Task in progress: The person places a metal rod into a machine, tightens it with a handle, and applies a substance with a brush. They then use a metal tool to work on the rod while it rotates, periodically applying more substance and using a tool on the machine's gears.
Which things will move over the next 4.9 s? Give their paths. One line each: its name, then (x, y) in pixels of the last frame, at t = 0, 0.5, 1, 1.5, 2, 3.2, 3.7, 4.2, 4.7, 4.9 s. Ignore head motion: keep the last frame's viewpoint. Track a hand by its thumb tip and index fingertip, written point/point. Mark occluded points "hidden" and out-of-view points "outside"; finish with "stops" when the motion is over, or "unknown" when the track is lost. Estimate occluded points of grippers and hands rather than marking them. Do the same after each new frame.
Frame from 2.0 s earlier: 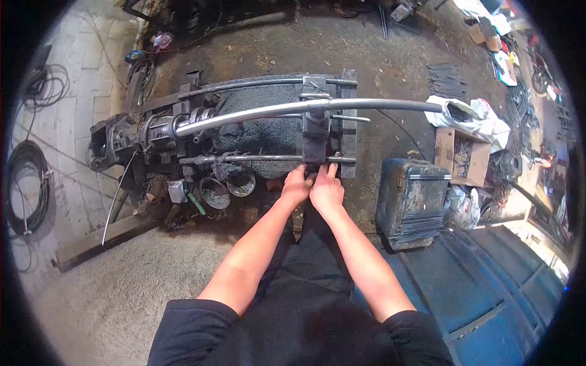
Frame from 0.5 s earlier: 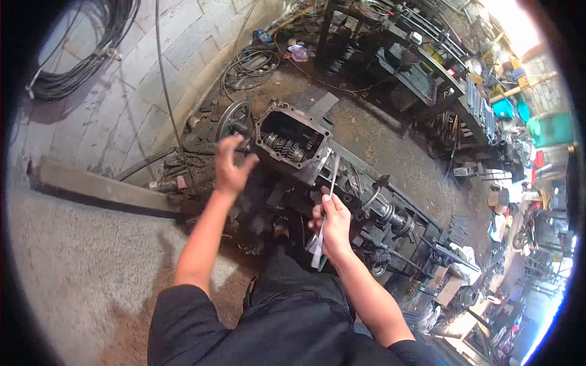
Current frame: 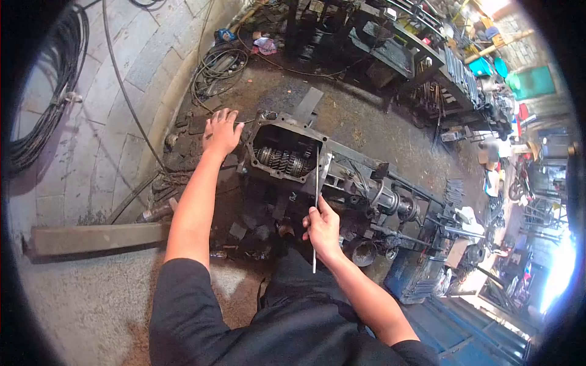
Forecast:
thin metal rod: (317, 209) (304, 196) (346, 190) (341, 189) (338, 189) (365, 254) (348, 250) stops
left hand: (240, 124)/(233, 111) (237, 136)/(231, 123) (238, 127)/(239, 114) (242, 123)/(240, 112) (240, 133)/(237, 119) (363, 248)/(369, 235) (342, 260)/(332, 255) (393, 252)/(381, 247) (410, 194)/(404, 190) (408, 191)/(402, 186)
right hand: (312, 209)/(315, 194) (300, 196)/(310, 180) (359, 203)/(356, 195) (291, 138)/(293, 139) (354, 213)/(353, 206) (371, 241)/(365, 233) (428, 262)/(426, 258) (466, 234)/(465, 231) (463, 224)/(457, 218) (462, 224)/(457, 218)

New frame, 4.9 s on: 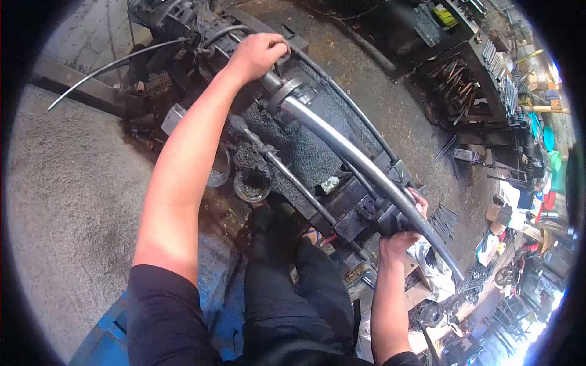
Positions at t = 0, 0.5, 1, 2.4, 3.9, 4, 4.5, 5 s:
sliding vise with long steel T-handle: (389, 203) (384, 208) (386, 206) (384, 195) (383, 183) (381, 185) (384, 187) (377, 192)
left hand: (285, 49)/(286, 48) (277, 44)/(283, 47) (278, 36)/(284, 45) stops
right hand: (422, 209)/(414, 194) (413, 199)/(401, 183) (403, 189)/(390, 176) (397, 179)/(385, 167) (402, 176)/(384, 172) (401, 178)/(384, 173) (398, 176)/(383, 168) (400, 170)/(384, 159)

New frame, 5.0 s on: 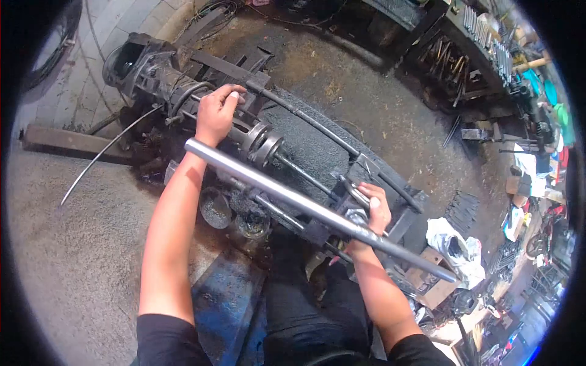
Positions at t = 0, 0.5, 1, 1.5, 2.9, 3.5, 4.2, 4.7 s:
sliding vise with long steel T-handle: (353, 227) (341, 249) (333, 217) (338, 219) (331, 235) (332, 230) stops
left hand: (233, 93)/(242, 89) (201, 213)/(197, 202) (187, 224)/(165, 213) (199, 224)/(167, 207) (199, 222)/(171, 206) (200, 226)/(172, 207) stops
right hand: (374, 200)/(359, 189) (339, 280)/(346, 252) (324, 195)/(334, 187) (321, 197)/(331, 184) (283, 214)/(322, 208) (312, 191)/(341, 192) (310, 193)/(336, 190) (307, 192)/(334, 191)

